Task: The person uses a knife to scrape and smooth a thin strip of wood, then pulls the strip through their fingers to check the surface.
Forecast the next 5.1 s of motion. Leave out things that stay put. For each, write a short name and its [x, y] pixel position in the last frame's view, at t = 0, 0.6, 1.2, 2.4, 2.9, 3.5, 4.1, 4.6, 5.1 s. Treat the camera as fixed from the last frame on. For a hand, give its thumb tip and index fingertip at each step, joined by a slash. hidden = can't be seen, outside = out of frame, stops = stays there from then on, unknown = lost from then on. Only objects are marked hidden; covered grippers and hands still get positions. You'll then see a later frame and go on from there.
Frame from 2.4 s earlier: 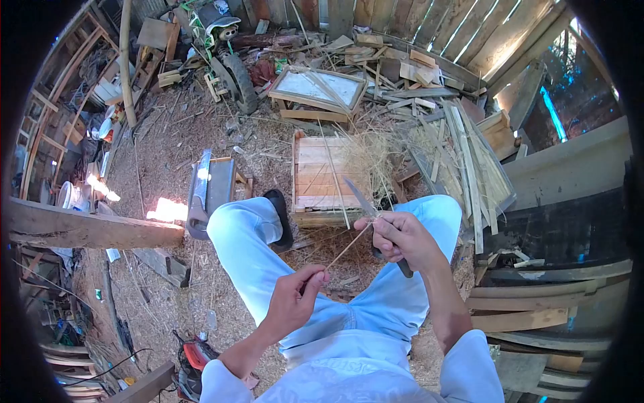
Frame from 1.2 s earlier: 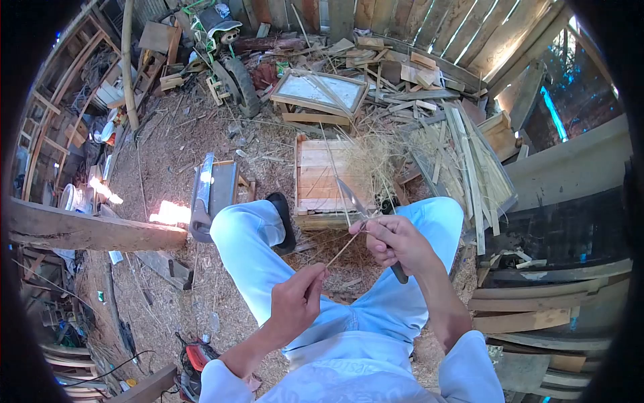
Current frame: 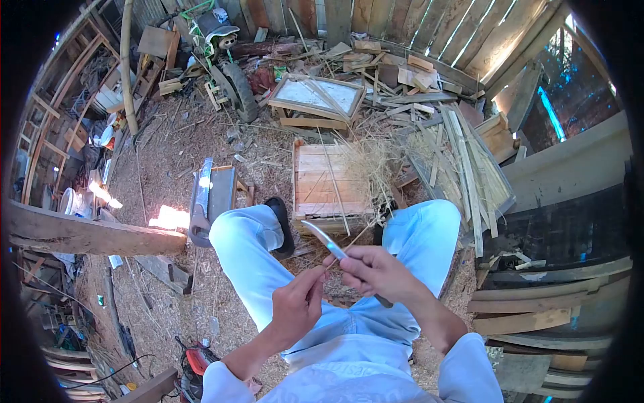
knife with dark handle: [345, 261] [391, 216] [367, 246] [357, 254] [411, 207] [337, 264] [403, 216] [348, 261] [429, 207]
thin wood strip: [351, 243] [337, 233] [351, 241] [377, 231] [372, 240] [365, 222] [359, 248] [371, 222] [357, 239]
left hand: [321, 279]/[324, 268] [311, 269]/[315, 264] [321, 277]/[327, 271] [333, 279]/[338, 278] [326, 284]/[332, 282] [324, 270]/[330, 270] [315, 284]/[322, 289] [329, 271]/[332, 265] [310, 283]/[314, 280]
right hand: [350, 247]/[338, 250] [391, 209]/[374, 201] [368, 229]/[352, 226] [358, 255]/[339, 258] [413, 197]/[399, 208] [336, 263]/[324, 267] [404, 209]/[387, 214] [347, 259]/[330, 255] [426, 193]/[410, 192]

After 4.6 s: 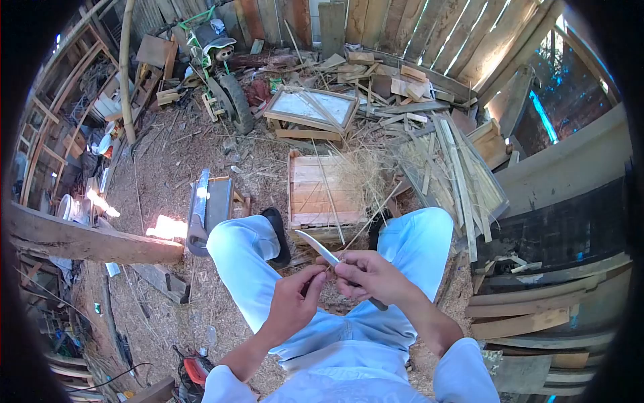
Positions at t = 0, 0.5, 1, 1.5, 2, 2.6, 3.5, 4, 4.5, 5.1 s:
knife with dark handle: [341, 267] [419, 213] [341, 264] [351, 259] [364, 243] [348, 255] [381, 239] [418, 212] [347, 262] [367, 261]
thin wood strip: [363, 229] [350, 246] [369, 228] [366, 232] [356, 235] [364, 231] [362, 255] [335, 240] [373, 238] [360, 232]
left hand: [323, 277]/[326, 271] [305, 288]/[309, 286] [324, 275]/[323, 267] [324, 278]/[325, 271] [319, 276]/[320, 273] [318, 277]/[318, 271] [323, 290]/[323, 284] [301, 280]/[303, 279] [326, 279]/[328, 275] [313, 276]/[319, 274]
right hand: [341, 265]/[324, 262] [416, 200]/[401, 199] [341, 260]/[323, 257] [349, 254]/[335, 259] [362, 230]/[351, 234] [343, 253]/[329, 255] [382, 233]/[368, 245] [419, 202]/[402, 203] [349, 260]/[335, 269] [364, 257]/[344, 232]

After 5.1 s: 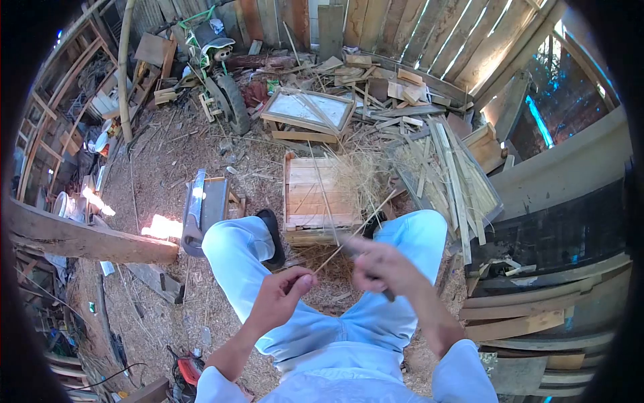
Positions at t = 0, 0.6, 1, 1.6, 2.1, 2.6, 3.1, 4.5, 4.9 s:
knife with dark handle: [362, 262] [350, 261] [428, 203] [346, 265] [381, 233] [334, 266] [381, 231] [401, 217] [345, 270]
thin wood strip: [355, 234] [368, 242] [329, 245] [365, 239] [354, 249] [359, 231] [353, 248] [362, 246] [373, 237]
left hand: [309, 276]/[314, 274] [321, 284]/[326, 284] [291, 286]/[296, 292] [319, 280]/[325, 280] [308, 287]/[314, 290] [318, 274]/[325, 280] [307, 287]/[312, 289] [317, 286]/[323, 295] [338, 277]/[345, 283]
right hand: [359, 258]/[339, 233] [351, 259]/[337, 265] [426, 197]/[410, 196] [346, 261]/[328, 265] [382, 223]/[365, 231] [333, 261]/[314, 257] [381, 220]/[364, 230] [401, 211]/[382, 213] [346, 269]/[329, 269]

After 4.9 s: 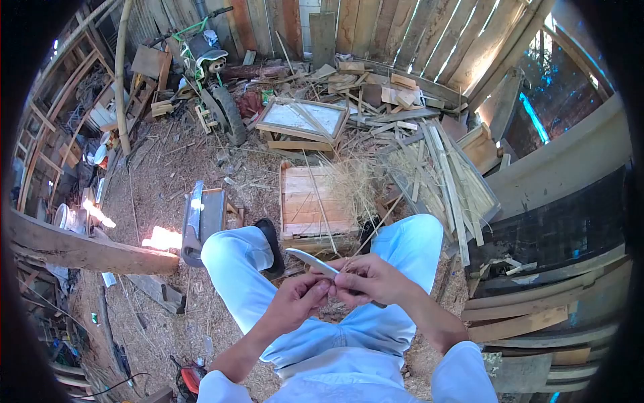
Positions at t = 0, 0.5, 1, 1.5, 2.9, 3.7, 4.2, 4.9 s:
knife with dark handle: [337, 276] [390, 237] [366, 250] [345, 262] [365, 225] [337, 267] [410, 196] [372, 234]
thin wood strip: [364, 243] [357, 243] [374, 236] [368, 236] [355, 227] [360, 236] [362, 239] [366, 232]
left hand: [330, 283]/[338, 289] [317, 289]/[321, 298] [330, 282]/[336, 292] [325, 281]/[336, 283] [320, 275]/[328, 284] [317, 274]/[325, 280] [312, 290]/[320, 297] [318, 281]/[325, 290]
right hand: [337, 276]/[322, 276] [390, 220]/[372, 225] [364, 249]/[349, 258] [345, 261]/[336, 272] [366, 218]/[347, 220] [336, 265]/[325, 274] [411, 186]/[395, 194] [372, 232]/[353, 237]

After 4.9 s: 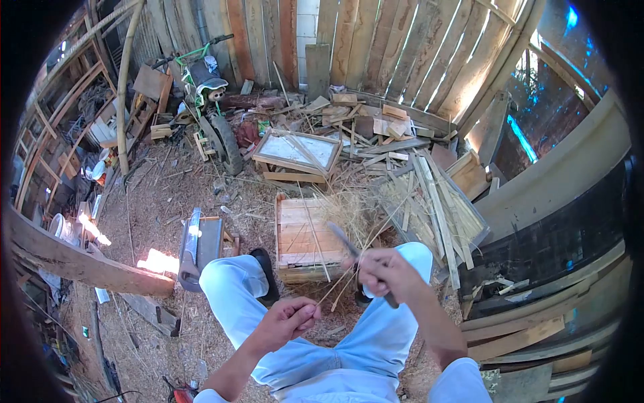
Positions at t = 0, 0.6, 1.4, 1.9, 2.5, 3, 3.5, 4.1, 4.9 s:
knife with dark handle: [363, 262] [441, 187] [350, 260] [415, 218] [351, 273] [388, 248] [367, 261] [349, 284] [354, 287]
thin wood strip: [357, 261] [354, 261] [361, 239] [359, 250] [368, 244] [366, 247] [376, 254] [370, 259] [371, 256]
left hand: [314, 305]/[321, 314] [297, 303]/[303, 311] [318, 283]/[323, 287] [302, 298]/[306, 306] [329, 283]/[333, 291] [308, 299]/[313, 309] [328, 296]/[331, 309] [330, 293]/[336, 302] [329, 298]/[330, 307]
right hand: [363, 260]/[346, 266] [439, 176]/[425, 176] [353, 258]/[334, 257] [413, 207]/[398, 203] [350, 276]/[336, 277] [387, 242]/[368, 236] [369, 263]/[357, 274] [352, 283]/[335, 290] [352, 286]/[337, 292]

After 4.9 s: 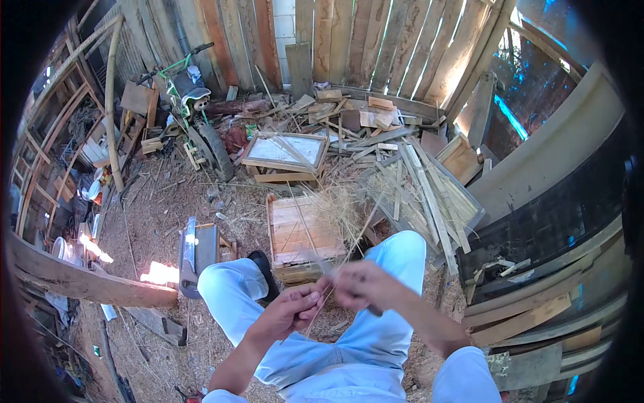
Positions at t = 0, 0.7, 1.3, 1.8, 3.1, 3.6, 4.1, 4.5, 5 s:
knife with dark handle: [340, 279] [341, 269] [339, 277] [436, 175] [369, 217] [377, 209] [385, 200] [379, 199] [365, 206]
thin wood strip: [354, 247] [348, 241] [350, 243] [345, 245] [241, 211] [250, 217] [244, 214] [273, 221] [311, 236]
left hand: [317, 292]/[319, 301] [309, 293]/[312, 301] [317, 289]/[322, 299] [298, 286]/[300, 297] [173, 194]/[173, 188] [158, 206]/[161, 199] [155, 208]/[160, 204] [233, 226]/[238, 219] [285, 252]/[285, 246]
right hand: [337, 278]/[324, 286] [337, 274]/[320, 276] [341, 277]/[324, 274] [438, 157]/[425, 153] [365, 224]/[365, 226] [371, 217]/[370, 221] [379, 209]/[381, 213] [368, 205]/[369, 210] [364, 215]/[359, 205]

